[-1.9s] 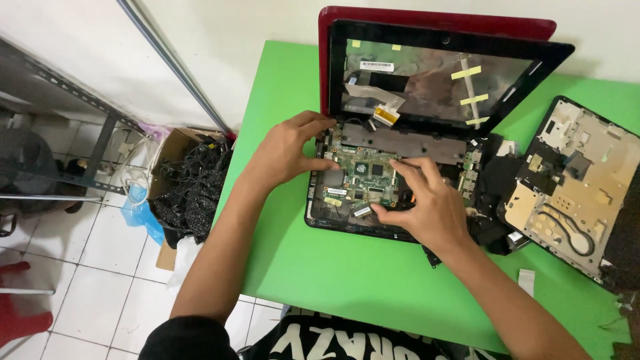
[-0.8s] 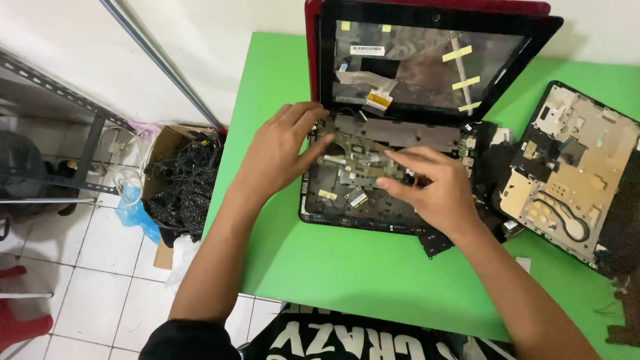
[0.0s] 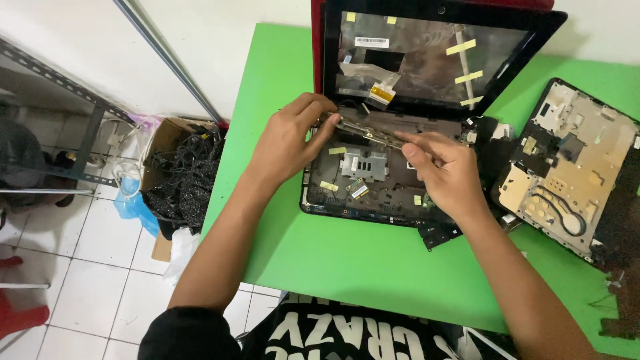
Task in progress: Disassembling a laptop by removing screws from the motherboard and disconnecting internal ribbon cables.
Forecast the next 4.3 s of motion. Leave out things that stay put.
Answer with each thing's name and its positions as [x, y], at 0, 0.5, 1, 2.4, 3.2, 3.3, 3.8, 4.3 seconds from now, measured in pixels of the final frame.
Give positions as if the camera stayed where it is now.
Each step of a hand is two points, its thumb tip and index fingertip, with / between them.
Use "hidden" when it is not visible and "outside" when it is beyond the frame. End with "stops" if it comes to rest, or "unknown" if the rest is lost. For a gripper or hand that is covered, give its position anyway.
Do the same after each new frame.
green laptop motherboard: [364, 131] [360, 155] [364, 160] [366, 162] [374, 158] stops
small wireless card with white label: [358, 190] [358, 190] [358, 190] [358, 190] [358, 190] [358, 190] [363, 202] [363, 198]
left hand: [333, 116]/[336, 113] [324, 143]/[332, 126] [360, 183]/[360, 140] [342, 193]/[361, 135] [356, 217]/[358, 193] [357, 216]/[358, 197] [367, 219]/[368, 204] [373, 177]/[375, 146]
right hand: [408, 144]/[399, 132] [380, 187]/[386, 150] [376, 185]/[389, 151] [373, 193]/[400, 140] stops

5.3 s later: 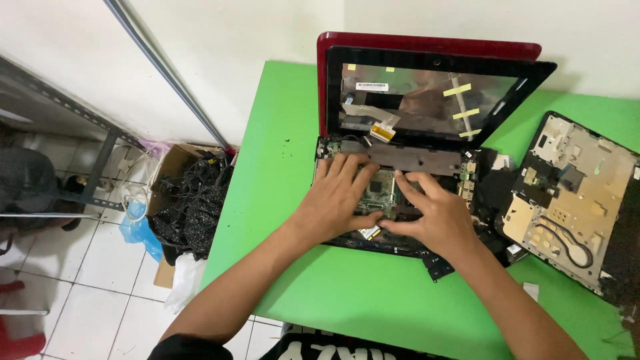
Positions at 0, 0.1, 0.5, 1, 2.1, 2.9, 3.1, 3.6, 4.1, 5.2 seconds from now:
green laptop motherboard: [375, 187] [375, 186] [363, 187] [364, 186] [361, 185] [366, 187] [367, 187] [366, 185] [361, 190] [361, 188]
small wireless card with white label: [370, 231] [370, 231] [370, 231] [370, 231] [370, 231] [370, 231] [370, 231] [370, 231] [353, 227] [334, 213]
left hand: [380, 216]/[376, 165] [380, 217]/[375, 163] [307, 143]/[323, 131] [309, 151]/[325, 144] [328, 160]/[321, 150] [349, 176]/[344, 158] [360, 181]/[352, 154] [361, 184]/[353, 154] [352, 173]/[341, 167] [335, 229]/[318, 211]
right hand: [383, 223]/[395, 173] [382, 223]/[395, 173] [382, 224]/[397, 169] [381, 224]/[398, 171] [379, 223]/[389, 172] [381, 221]/[392, 181] [380, 223]/[391, 181] [376, 222]/[378, 199] [363, 232]/[361, 218] [365, 231]/[364, 210]

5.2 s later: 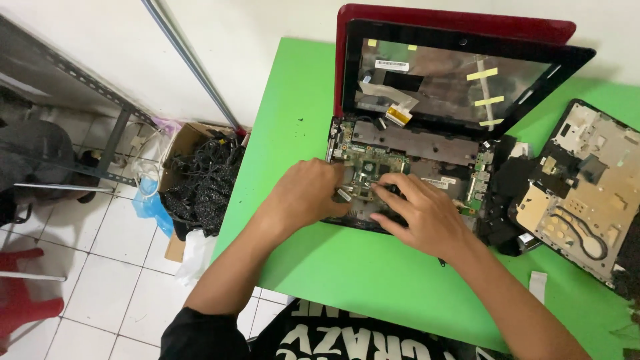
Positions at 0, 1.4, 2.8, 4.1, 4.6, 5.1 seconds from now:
orange and black screwdriver: hidden hidden hidden [450, 198] [468, 167] [444, 175]
left hand: [344, 210]/[328, 191] [344, 211]/[330, 201] [332, 208]/[341, 181] [331, 211]/[332, 180] [354, 206]/[345, 184] [413, 205]/[410, 174]
right hand: [375, 214]/[376, 192] [376, 215]/[380, 196] [375, 216]/[375, 192] [369, 212]/[366, 189] [481, 150]/[530, 112] [483, 149]/[478, 147]

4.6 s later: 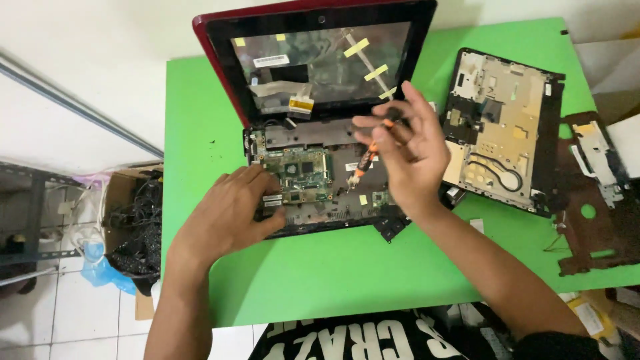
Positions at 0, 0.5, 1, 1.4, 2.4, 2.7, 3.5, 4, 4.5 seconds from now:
orange and black screwdriver: [372, 149] [364, 160] [349, 149] [346, 147] [342, 154] [339, 155] [345, 147] [352, 139] [353, 141]
left hand: [284, 214]/[273, 194] [336, 198]/[326, 169] [318, 177]/[316, 163] [313, 173]/[310, 159] [307, 170]/[304, 164] [308, 169]/[302, 166] [294, 157]/[288, 149] [298, 158]/[283, 137] [293, 155]/[276, 138]
right hand: [378, 130]/[408, 84] [389, 126]/[386, 125] [364, 137]/[370, 109] [365, 141]/[370, 117] [357, 151]/[363, 130] [354, 152]/[360, 134] [366, 141]/[372, 132] [379, 132]/[382, 125] [376, 135]/[385, 129]

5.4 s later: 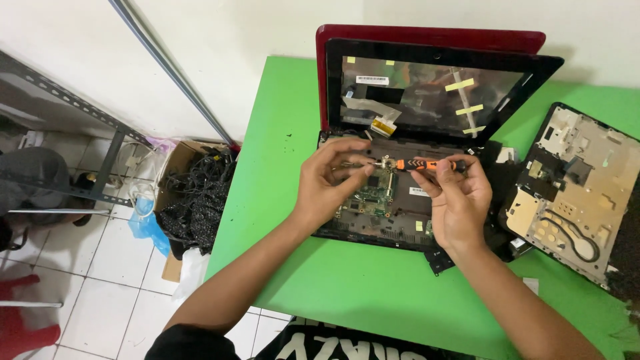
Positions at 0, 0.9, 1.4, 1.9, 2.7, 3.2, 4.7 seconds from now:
orange and black screwdriver: [420, 165] [422, 164] [419, 175] [360, 198] [342, 199] [340, 201] [336, 201]
left hand: [371, 167]/[364, 147] [371, 173]/[371, 161] [333, 208]/[335, 190] [335, 213]/[332, 197] [330, 210]/[333, 197] stops
right hand: [451, 165]/[453, 162] [452, 162]/[452, 160] [445, 167]/[449, 160] [366, 194]/[374, 172] [346, 195]/[348, 170] [341, 199]/[341, 175] [338, 198]/[335, 179]

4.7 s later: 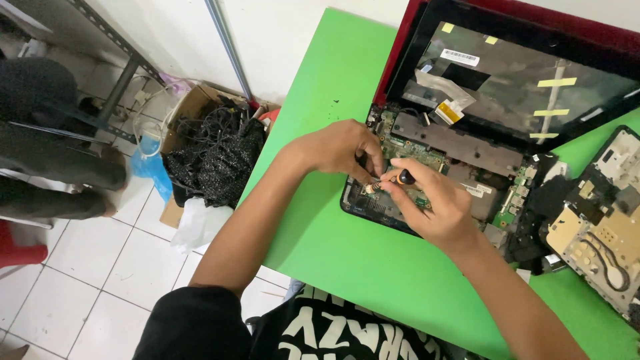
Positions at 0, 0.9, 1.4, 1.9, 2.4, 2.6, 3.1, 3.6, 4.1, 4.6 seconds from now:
orange and black screwdriver: [388, 181] [399, 176] [470, 141] [480, 136] [454, 151] [455, 154] [457, 147] [469, 141] [469, 144] [417, 164]
left hand: [367, 187]/[377, 176] [371, 192]/[378, 176] [382, 183]/[387, 168] [407, 167]/[410, 156] [401, 161]/[402, 157] [405, 160]/[402, 156] [400, 158]/[399, 153] [409, 163]/[405, 156] [411, 170]/[408, 153] [366, 186]/[378, 167]
right hand: [388, 179]/[394, 157] [400, 173]/[395, 163] [494, 129]/[533, 99] [507, 124]/[547, 101] [464, 147]/[507, 133] [462, 146]/[503, 125] [469, 144]/[517, 125] [481, 138]/[532, 106] [474, 144]/[523, 113] [423, 163]/[451, 129]

